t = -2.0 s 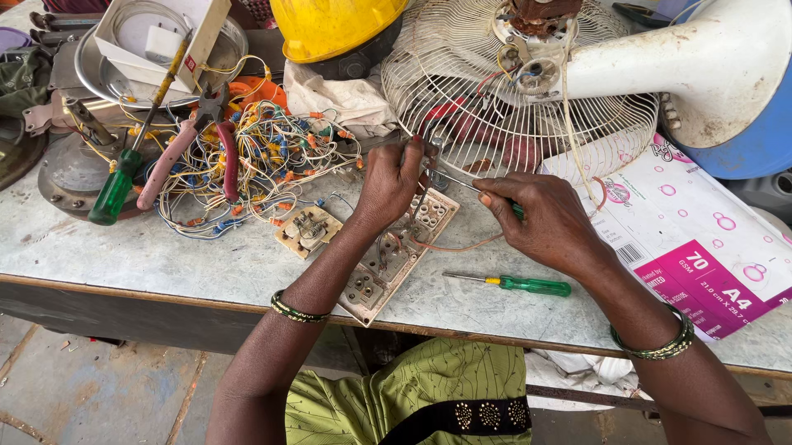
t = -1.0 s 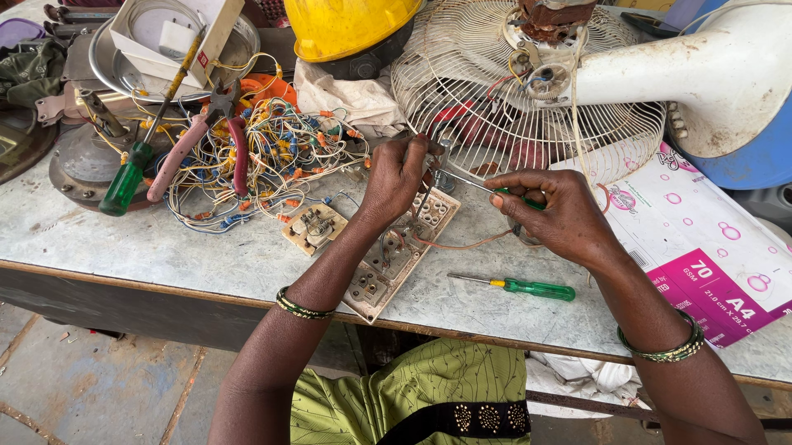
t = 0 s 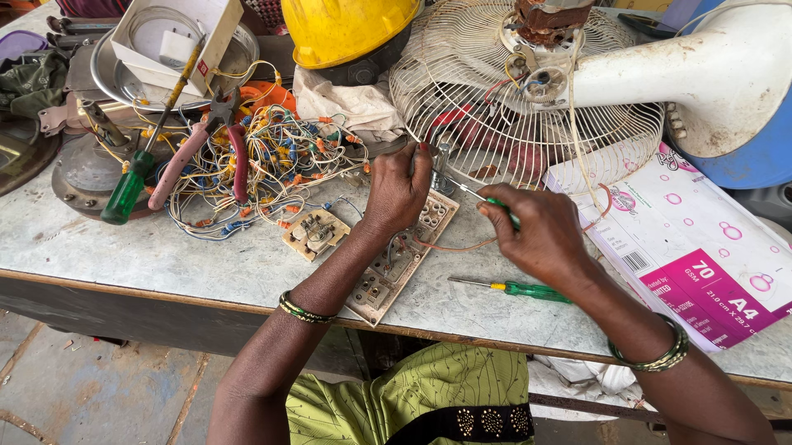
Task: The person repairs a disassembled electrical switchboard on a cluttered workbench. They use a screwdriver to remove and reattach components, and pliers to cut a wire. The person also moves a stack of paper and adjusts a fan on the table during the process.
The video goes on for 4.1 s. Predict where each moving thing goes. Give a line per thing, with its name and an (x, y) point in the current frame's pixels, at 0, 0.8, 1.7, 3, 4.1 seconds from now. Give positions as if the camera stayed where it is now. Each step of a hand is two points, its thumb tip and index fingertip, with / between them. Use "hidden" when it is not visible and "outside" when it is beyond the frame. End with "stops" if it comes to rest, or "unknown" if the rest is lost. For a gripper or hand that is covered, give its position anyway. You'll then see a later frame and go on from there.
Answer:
left hand: (422, 148)/(423, 169) (418, 137)/(442, 155) (411, 134)/(439, 157) (416, 136)/(438, 150) (418, 140)/(427, 162)
right hand: (483, 210)/(480, 198) (497, 210)/(484, 179) (495, 214)/(484, 188) (496, 205)/(484, 185) (486, 202)/(482, 197)

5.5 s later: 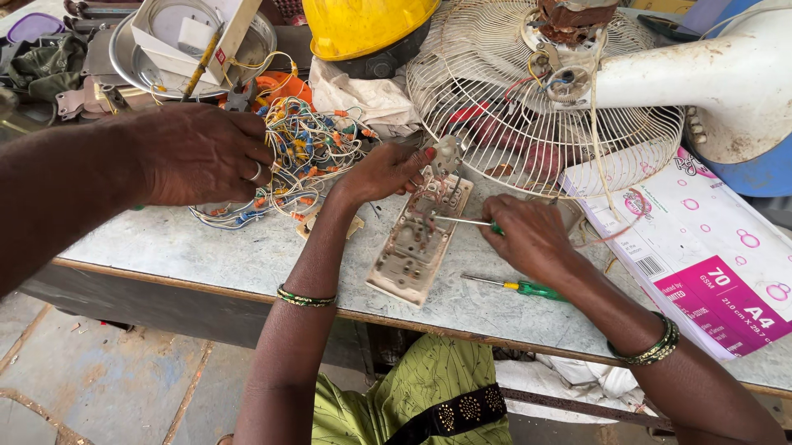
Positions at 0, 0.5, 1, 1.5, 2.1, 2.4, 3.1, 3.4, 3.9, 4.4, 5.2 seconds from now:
white electrical switchboard with wires: (421, 237) (458, 232) (454, 232) (465, 234) (481, 238) (480, 241) (480, 241) (480, 241) (480, 241) (480, 241) (465, 230)
small green screwdriver: (480, 224) (522, 189) (482, 232) (504, 201) (540, 175) (534, 195) (542, 241) (578, 264) stops
pliers with pink and red handles: (235, 117) (235, 117) (235, 117) (235, 117) (235, 117) (235, 117) (338, 204) (454, 162) (489, 194) (540, 158) (590, 153)
left hand: (432, 152)/(423, 172) (440, 177)/(442, 184) (440, 176)/(438, 187) (440, 174)/(440, 183) (465, 249)/(467, 227) (389, 176)/(412, 117) (404, 169)/(402, 158) (463, 154)/(444, 116) (450, 134)/(463, 131) (523, 76)/(523, 52) (473, 299)/(450, 210)
right hand: (487, 229)/(493, 226) (513, 197)/(519, 191) (473, 243)/(454, 206) (491, 221)/(481, 212) (540, 195)/(524, 153) (538, 211)/(528, 185) (539, 251)/(543, 240) (531, 227)/(544, 227) (529, 209)/(545, 187) (523, 207)/(515, 194) (557, 188)/(556, 181)

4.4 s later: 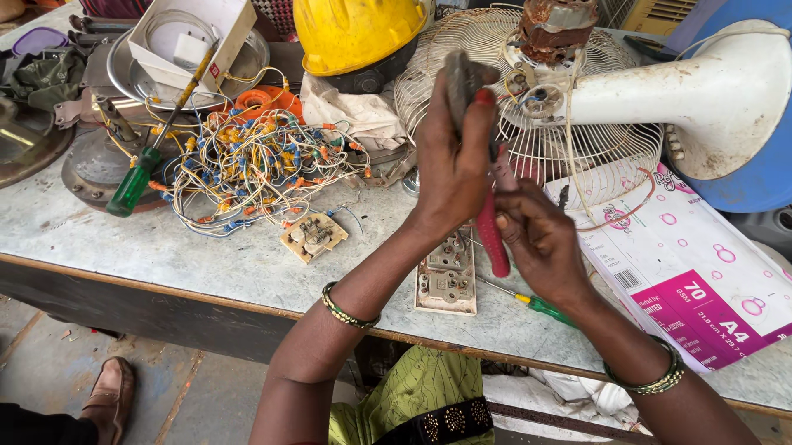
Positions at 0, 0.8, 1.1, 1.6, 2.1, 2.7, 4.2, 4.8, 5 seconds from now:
white electrical switchboard with wires: (447, 262) (443, 242) (427, 236) (418, 247) (428, 246) (424, 250) (414, 252) stops
pliers with pink and red handles: (488, 171) (542, 166) (537, 167) (574, 150) (552, 149) (535, 141) (436, 279) (456, 267) (470, 278)
left hand: (487, 97)/(490, 75) (454, 310)/(430, 222) (416, 300)/(396, 231) (514, 280)/(518, 274) (423, 234)/(421, 219) (422, 234)/(414, 246) (423, 263)/(407, 265) (442, 249)/(439, 238) (434, 235)/(435, 241)
right hand: (495, 220)/(489, 207) (529, 202)/(528, 195) (520, 205)/(523, 193) (561, 193)/(545, 186) (570, 204)/(533, 189) (657, 178)/(532, 211) (510, 317)/(454, 312) (449, 322)/(445, 283) (484, 320)/(465, 299)

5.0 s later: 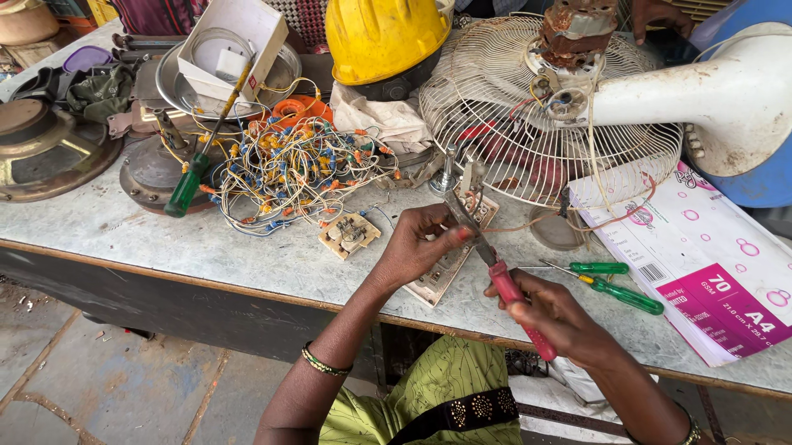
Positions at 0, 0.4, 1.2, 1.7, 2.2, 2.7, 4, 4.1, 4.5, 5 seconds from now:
white electrical switchboard with wires: (450, 247) (450, 247) (450, 247) (450, 247) (442, 241) (451, 250) (438, 254) (444, 253) (464, 247) (466, 255)
green screwdriver with yellow collar: (599, 284) (599, 284) (599, 284) (599, 284) (599, 284) (599, 284) (599, 284) (599, 284) (599, 284) (615, 280)
pliers with pink and red handles: (497, 269) (469, 284) (551, 279) (579, 274) (547, 291) (531, 307) (397, 204) stops
left hand: (463, 228)/(463, 234) (403, 196)/(445, 218) (545, 358)/(520, 293) (422, 246)/(425, 235) (455, 304)/(405, 229) (424, 305)/(401, 220) (433, 304)/(400, 231) (437, 303)/(406, 228) (420, 259)/(409, 233) (445, 253)/(425, 234)
right hand: (513, 309)/(493, 290) (518, 312)/(513, 311) (573, 356)/(535, 291) (595, 290)/(568, 297) (561, 324)/(556, 302) (546, 341)/(534, 318) (424, 229)/(409, 204) (428, 224)/(413, 200) (587, 258)/(584, 253) (608, 306)/(614, 291)

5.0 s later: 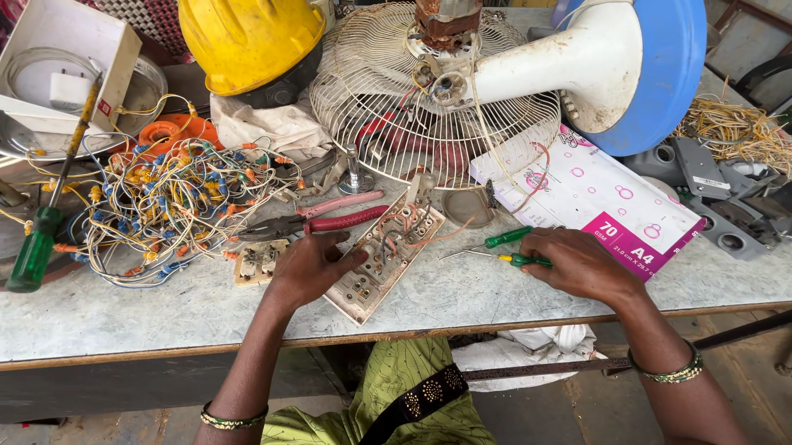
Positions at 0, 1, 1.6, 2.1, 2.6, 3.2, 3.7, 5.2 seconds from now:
white electrical switchboard with wires: (385, 257) (382, 240) (377, 217) (397, 228) (367, 228) (328, 241) (313, 238) (327, 229)
green screwdriver with yellow collar: (516, 260) (393, 351) (348, 345) (332, 362) (349, 373) (327, 416) (279, 431) (355, 338)
left hand: (366, 258)/(345, 241) (369, 246)/(372, 242) (353, 248)/(346, 258) (353, 240)/(366, 226) (344, 272)/(359, 231) (305, 261)/(357, 229) (280, 260)/(341, 229) (342, 253)/(346, 228)
right hand: (527, 274)/(530, 259) (466, 332)/(452, 300) (438, 318)/(421, 288) (434, 321)/(420, 293) (429, 336)/(405, 304) (426, 335)/(407, 301) (414, 343)/(395, 312) (413, 296)/(411, 274)

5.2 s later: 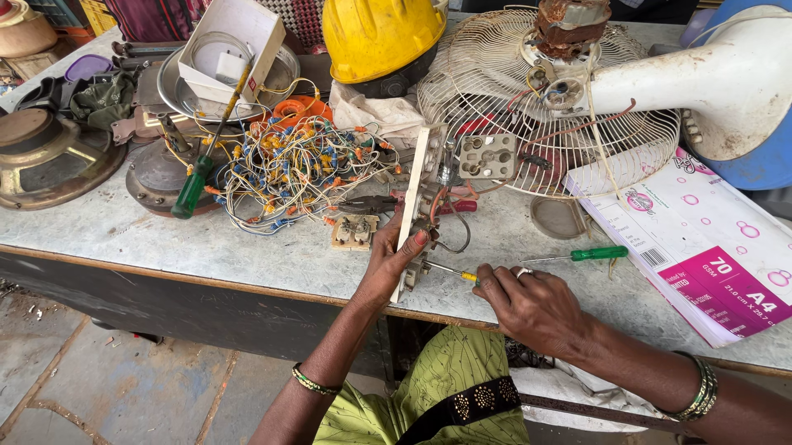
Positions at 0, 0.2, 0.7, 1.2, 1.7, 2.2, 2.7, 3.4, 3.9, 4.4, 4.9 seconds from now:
left hand: (428, 236)/(431, 217) (437, 240)/(433, 215) (430, 231)/(428, 204) (431, 232)/(427, 204) (435, 235)/(420, 193) stops
right hand: (484, 293)/(486, 271) (473, 292)/(475, 272) (482, 282)/(469, 264) (473, 287)/(469, 256) (479, 280)/(467, 258) (483, 275)/(488, 285) (483, 277)/(476, 265) (481, 281)/(479, 271) (481, 276)/(475, 262) (481, 274)/(480, 272) (481, 272)/(479, 285)

